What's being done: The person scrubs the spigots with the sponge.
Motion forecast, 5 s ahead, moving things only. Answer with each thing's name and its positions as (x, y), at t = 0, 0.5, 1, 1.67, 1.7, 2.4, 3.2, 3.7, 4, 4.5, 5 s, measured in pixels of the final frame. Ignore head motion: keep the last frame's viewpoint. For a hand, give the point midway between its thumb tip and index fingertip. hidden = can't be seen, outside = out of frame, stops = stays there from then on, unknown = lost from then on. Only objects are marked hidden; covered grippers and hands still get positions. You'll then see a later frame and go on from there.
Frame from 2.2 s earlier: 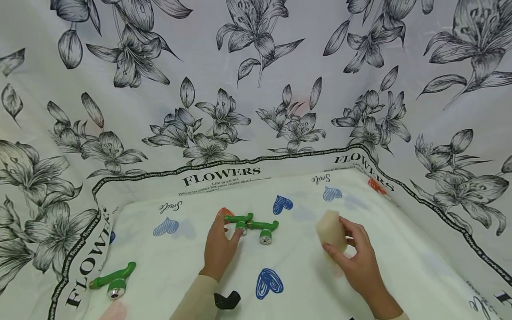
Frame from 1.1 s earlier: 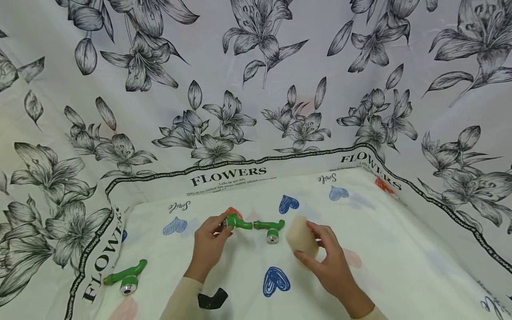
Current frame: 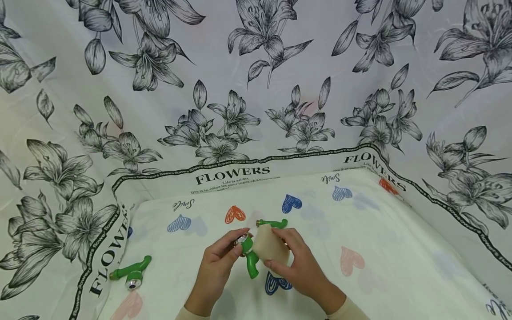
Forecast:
green spigot: (250, 254) (246, 252) (242, 243) (243, 250) (243, 251) (242, 249) (240, 245) (249, 256) (243, 248) (242, 241) (246, 253)
beige sponge: (270, 246) (265, 253) (258, 260) (263, 253) (265, 253) (260, 256) (259, 259) (269, 247) (262, 255) (257, 261) (265, 254)
right hand: (261, 247) (256, 252) (248, 261) (254, 253) (255, 251) (252, 255) (250, 258) (259, 246) (254, 254) (247, 263) (255, 254)

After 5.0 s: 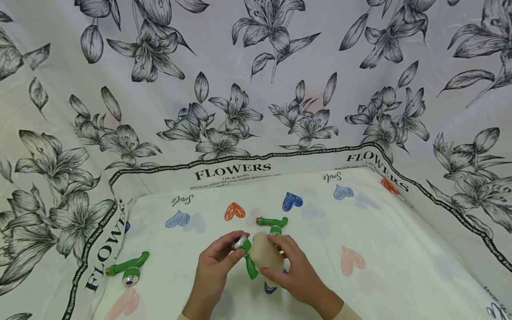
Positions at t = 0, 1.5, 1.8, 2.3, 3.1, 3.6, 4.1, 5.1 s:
beige sponge: (266, 253) (267, 251) (267, 250) (275, 241) (269, 249) (266, 253) (277, 242) (266, 254)
right hand: (256, 254) (261, 247) (260, 248) (268, 237) (262, 246) (261, 249) (269, 239) (261, 249)

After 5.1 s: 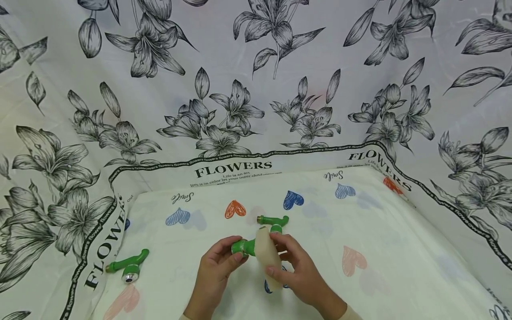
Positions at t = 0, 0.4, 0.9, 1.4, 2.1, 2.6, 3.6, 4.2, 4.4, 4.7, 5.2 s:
green spigot: (246, 247) (246, 247) (253, 251) (252, 249) (251, 246) (255, 255) (251, 248) (249, 247) (251, 250) stops
beige sponge: (267, 253) (267, 252) (275, 246) (275, 245) (268, 252) (269, 249) (268, 249) (266, 252) (269, 248) (271, 244) (272, 244)
left hand: (236, 247) (236, 247) (241, 251) (240, 249) (244, 250) (255, 263) stops
right hand: (262, 249) (261, 250) (268, 239) (268, 239) (263, 247) (262, 246) (261, 244) (258, 248) (260, 245) (264, 239) (265, 240)

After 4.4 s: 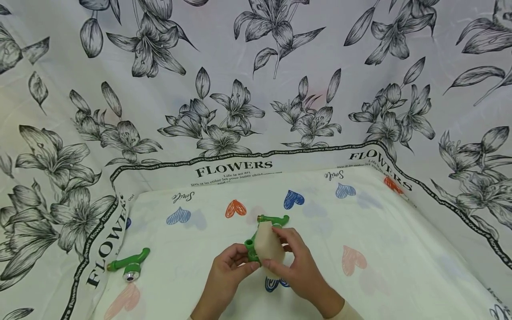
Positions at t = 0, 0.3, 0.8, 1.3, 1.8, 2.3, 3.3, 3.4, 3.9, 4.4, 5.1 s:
green spigot: (251, 249) (254, 249) (255, 249) (248, 241) (252, 248) (256, 249) (245, 239) (245, 240) (250, 244) (248, 240) (246, 240)
beige sponge: (269, 247) (272, 243) (272, 244) (262, 253) (270, 246) (275, 243) (264, 255) (265, 254) (271, 253) (266, 257) (263, 258)
left hand: (252, 259) (252, 260) (253, 260) (249, 259) (252, 259) (253, 260) (246, 250) stops
right hand: (260, 244) (264, 238) (265, 239) (255, 252) (262, 244) (267, 238) (255, 255) (257, 253) (261, 247) (257, 251) (255, 256)

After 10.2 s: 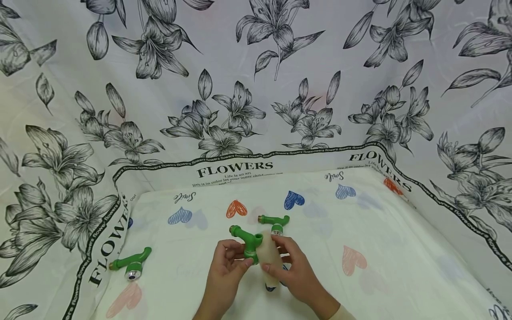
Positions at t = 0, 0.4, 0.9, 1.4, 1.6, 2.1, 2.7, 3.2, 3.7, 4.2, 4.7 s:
green spigot: (250, 243) (243, 243) (238, 245) (241, 245) (240, 244) (237, 243) (239, 244) (243, 246) (238, 243) (238, 243) (241, 246)
beige sponge: (269, 255) (263, 257) (261, 253) (268, 247) (267, 248) (259, 252) (261, 250) (269, 246) (261, 252) (260, 253) (266, 249)
left hand: (242, 251) (244, 248) (239, 247) stops

